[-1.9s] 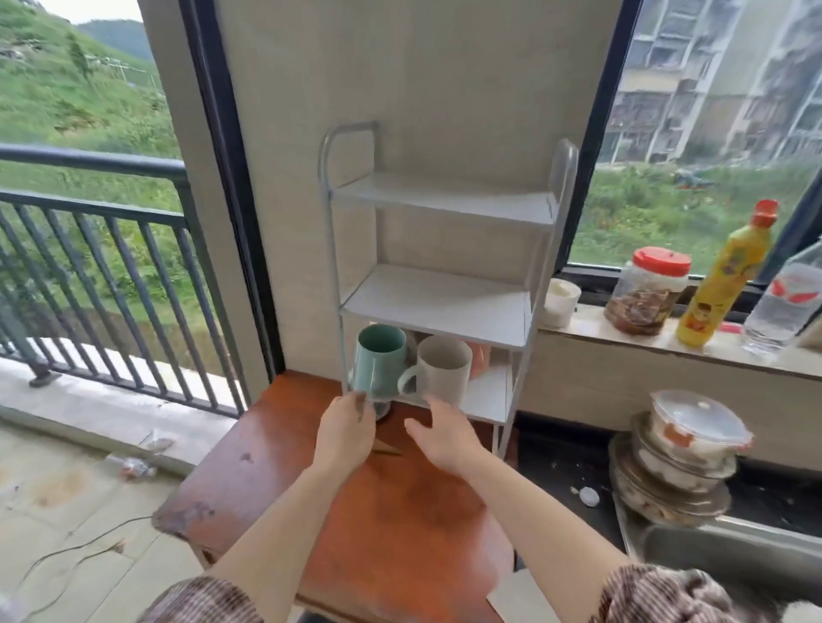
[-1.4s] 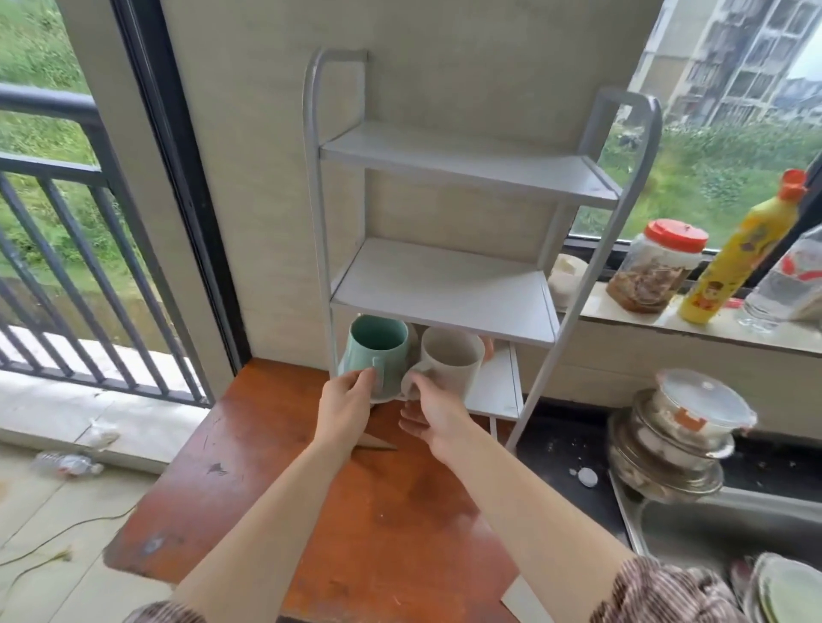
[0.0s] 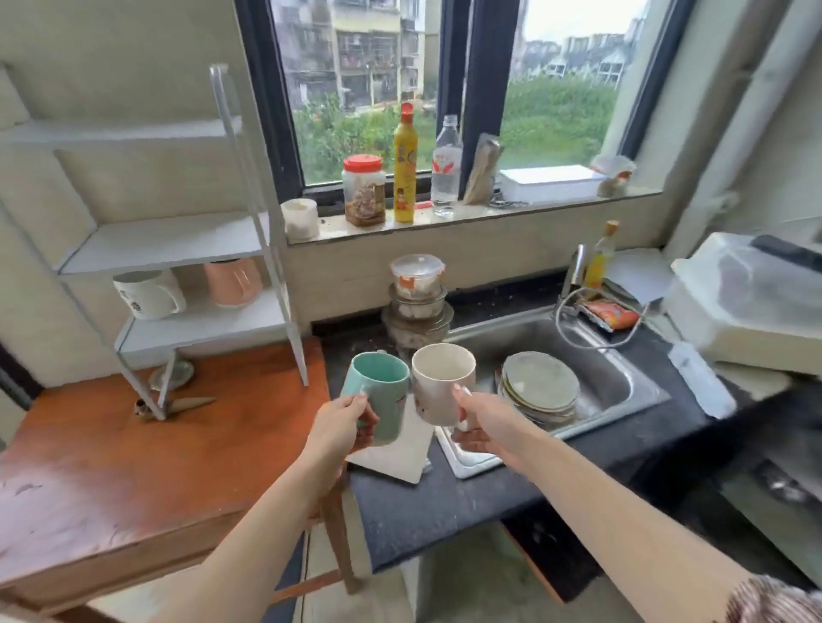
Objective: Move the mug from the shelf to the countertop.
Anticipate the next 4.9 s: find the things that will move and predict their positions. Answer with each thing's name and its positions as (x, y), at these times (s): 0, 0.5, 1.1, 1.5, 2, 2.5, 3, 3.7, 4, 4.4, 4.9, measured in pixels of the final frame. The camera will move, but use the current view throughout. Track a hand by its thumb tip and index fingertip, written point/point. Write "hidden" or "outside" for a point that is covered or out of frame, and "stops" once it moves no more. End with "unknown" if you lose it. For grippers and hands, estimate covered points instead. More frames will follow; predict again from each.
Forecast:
mint green mug: (376, 393) (718, 494) outside outside outside outside outside outside outside outside hidden
white mug: (442, 382) (799, 504) outside outside outside outside outside outside outside outside hidden
left hand: (362, 397)/(371, 418) (694, 478)/(707, 491) outside outside outside outside outside outside outside outside outside/(804, 496)
right hand: (453, 385)/(461, 416) outside outside outside outside outside outside outside outside outside outside

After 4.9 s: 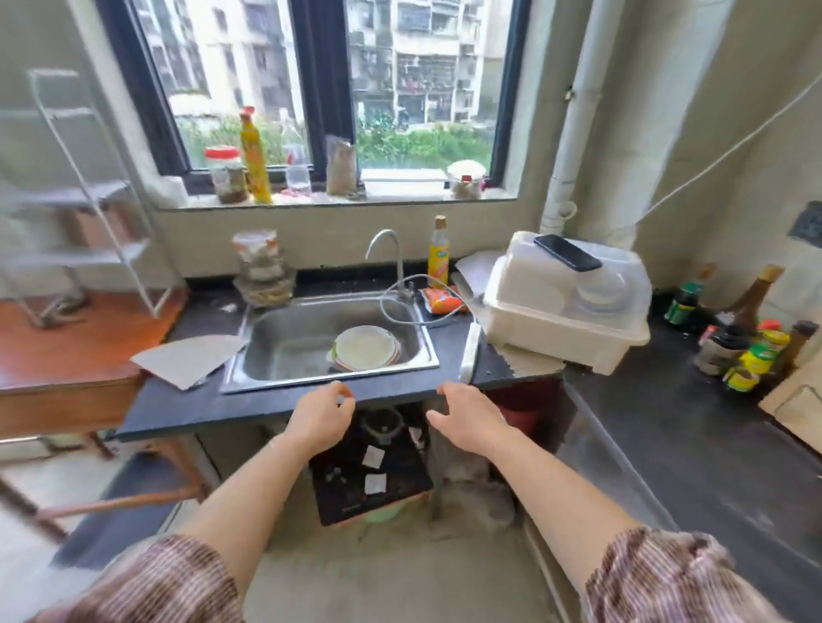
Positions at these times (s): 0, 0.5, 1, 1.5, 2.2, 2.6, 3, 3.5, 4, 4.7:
white mug: hidden (36, 232) (36, 232) (36, 232) (21, 235) (11, 236) (14, 247) (144, 296) (329, 365) (727, 556)
salmon pink mug: (103, 227) (103, 227) (103, 227) (103, 227) (86, 239) (78, 241) (81, 254) (189, 310) (375, 423) outside
left hand: (349, 395)/(349, 394) (141, 330)/(145, 330) (26, 281)/(33, 281) (26, 251)/(35, 252) (36, 227)/(47, 236) (1, 236)/(13, 246) (3, 253)/(15, 264) (131, 302)/(143, 312) (319, 368)/(322, 380) (713, 539)/(700, 573)
right hand: (429, 409)/(441, 393) (204, 331)/(217, 318) (87, 283)/(103, 271) (66, 251)/(87, 238) (76, 222)/(88, 238) (74, 231)/(78, 247) (85, 246)/(80, 266) (195, 298)/(184, 325) (389, 416)/(366, 456) outside

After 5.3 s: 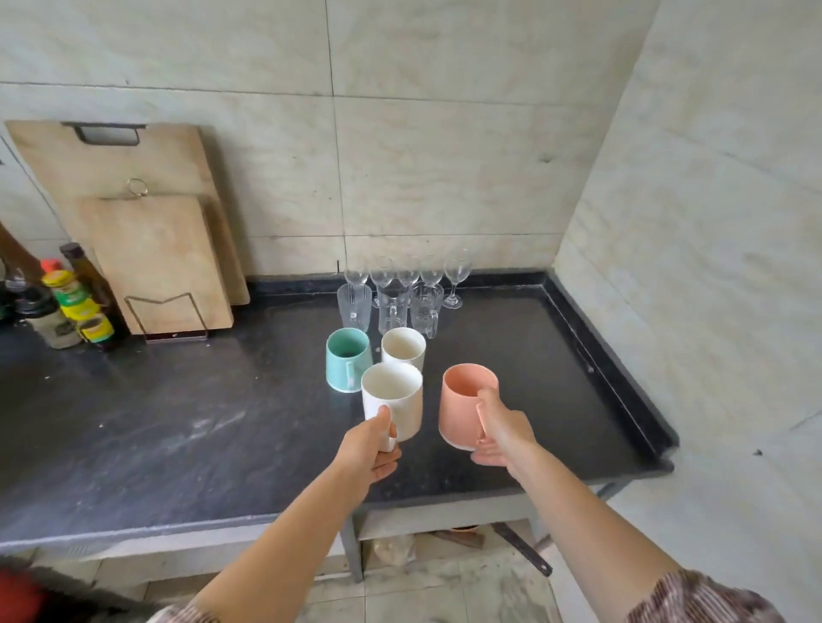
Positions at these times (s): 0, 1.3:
white mug: (392, 399) (451, 341)
salmon pink mug: (467, 405) (495, 345)
left hand: (385, 406)/(392, 428) (451, 364)/(465, 377)
right hand: (480, 392)/(479, 424) (506, 350)/(501, 367)

